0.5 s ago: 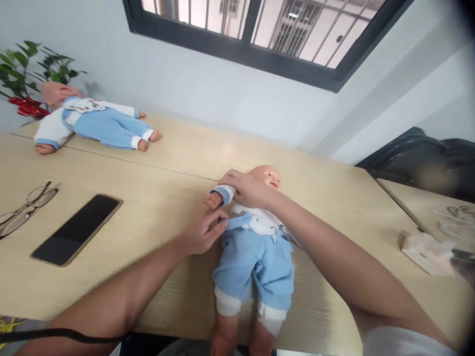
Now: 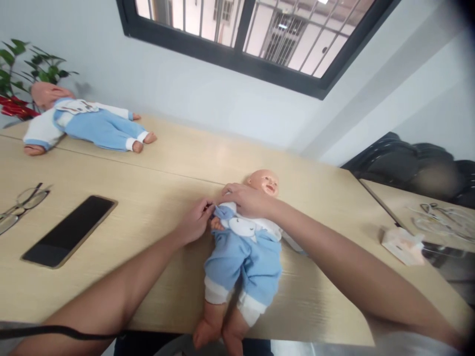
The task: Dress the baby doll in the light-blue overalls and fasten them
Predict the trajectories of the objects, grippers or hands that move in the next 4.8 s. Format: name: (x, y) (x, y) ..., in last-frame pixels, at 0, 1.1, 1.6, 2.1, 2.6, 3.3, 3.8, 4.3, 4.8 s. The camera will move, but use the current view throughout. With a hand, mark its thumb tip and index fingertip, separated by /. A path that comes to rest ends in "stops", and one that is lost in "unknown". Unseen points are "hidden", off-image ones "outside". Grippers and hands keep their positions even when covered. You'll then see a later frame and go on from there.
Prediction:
left hand: (215, 203)/(217, 208) (223, 219)/(216, 204) (221, 216)/(224, 205) (205, 211)/(214, 206) (196, 194)/(203, 194) (201, 216)/(196, 218) (237, 200)/(241, 196) (245, 195)/(240, 197) unknown
right hand: (234, 204)/(217, 207) (222, 199)/(233, 204) (217, 197)/(229, 200) (233, 177)/(238, 186) (237, 194)/(249, 203) (257, 230)/(262, 212) (283, 245)/(277, 243) (282, 250)/(277, 251) (283, 249)/(275, 248)

